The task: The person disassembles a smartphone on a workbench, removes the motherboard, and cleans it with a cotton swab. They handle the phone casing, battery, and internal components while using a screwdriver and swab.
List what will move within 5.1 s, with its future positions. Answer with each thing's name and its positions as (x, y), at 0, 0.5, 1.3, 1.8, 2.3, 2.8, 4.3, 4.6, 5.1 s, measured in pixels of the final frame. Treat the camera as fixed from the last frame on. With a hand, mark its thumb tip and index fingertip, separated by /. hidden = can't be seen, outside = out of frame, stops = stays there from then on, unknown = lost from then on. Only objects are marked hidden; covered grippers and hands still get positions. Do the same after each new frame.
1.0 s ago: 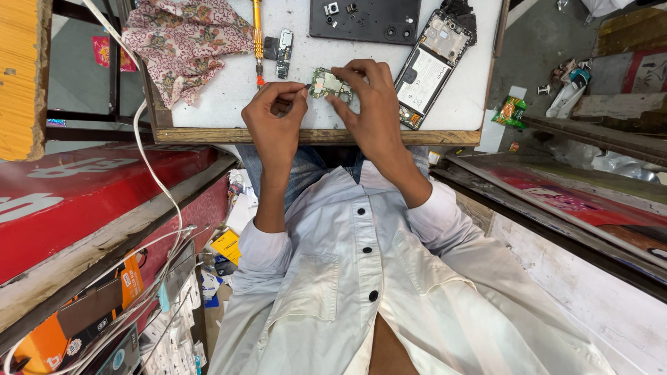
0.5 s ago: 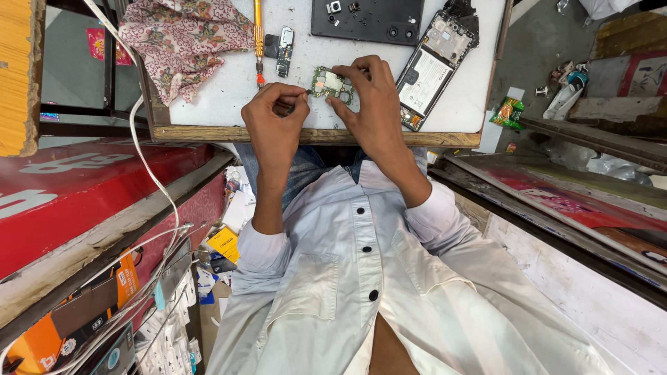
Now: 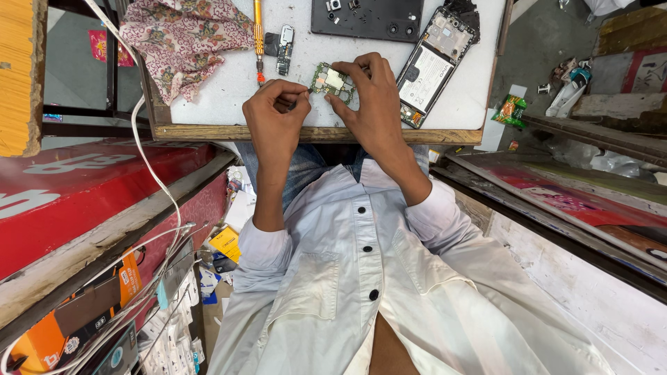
green phone motherboard: (333, 82) (334, 82) (334, 82) (335, 77) (337, 83) (360, 73) (287, 6) stops
right hand: (328, 100)/(336, 66) (327, 100)/(336, 66) (327, 100)/(336, 67) (331, 88)/(339, 70) (337, 85)/(338, 78) (356, 81)/(362, 61) (335, 39)/(335, 31) (448, 62)/(460, 57) (395, 73)/(468, 52)

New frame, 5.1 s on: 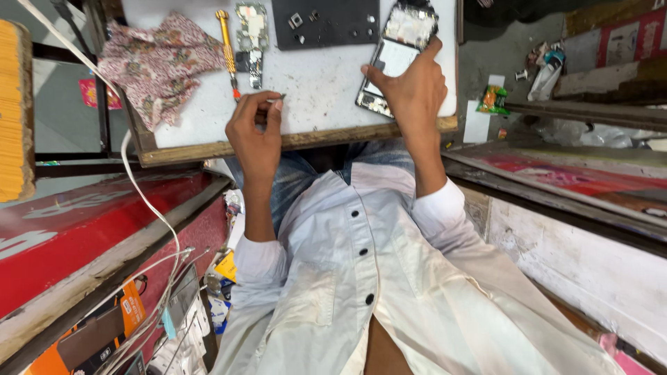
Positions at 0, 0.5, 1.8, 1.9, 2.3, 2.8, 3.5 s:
opened smartphone body with battery: (396, 60) (414, 49) (305, 99) (305, 96) (301, 97) (350, 87) (337, 117)
small dark blade tool: (281, 96) (281, 96) (309, 80) (307, 78) (305, 80) (275, 95) (291, 86)
left hand: (278, 102)/(277, 97) (277, 103)/(276, 99) (306, 85)/(306, 79) (305, 85)/(306, 79) (301, 87)/(301, 80) (273, 102)/(271, 95) (284, 93)/(284, 84)
right hand: (367, 74)/(434, 44) (404, 65)/(421, 27) (348, 86)/(347, 74) (350, 83)/(347, 75) (347, 79)/(342, 68) (381, 45)/(373, 40) (330, 71)/(324, 61)

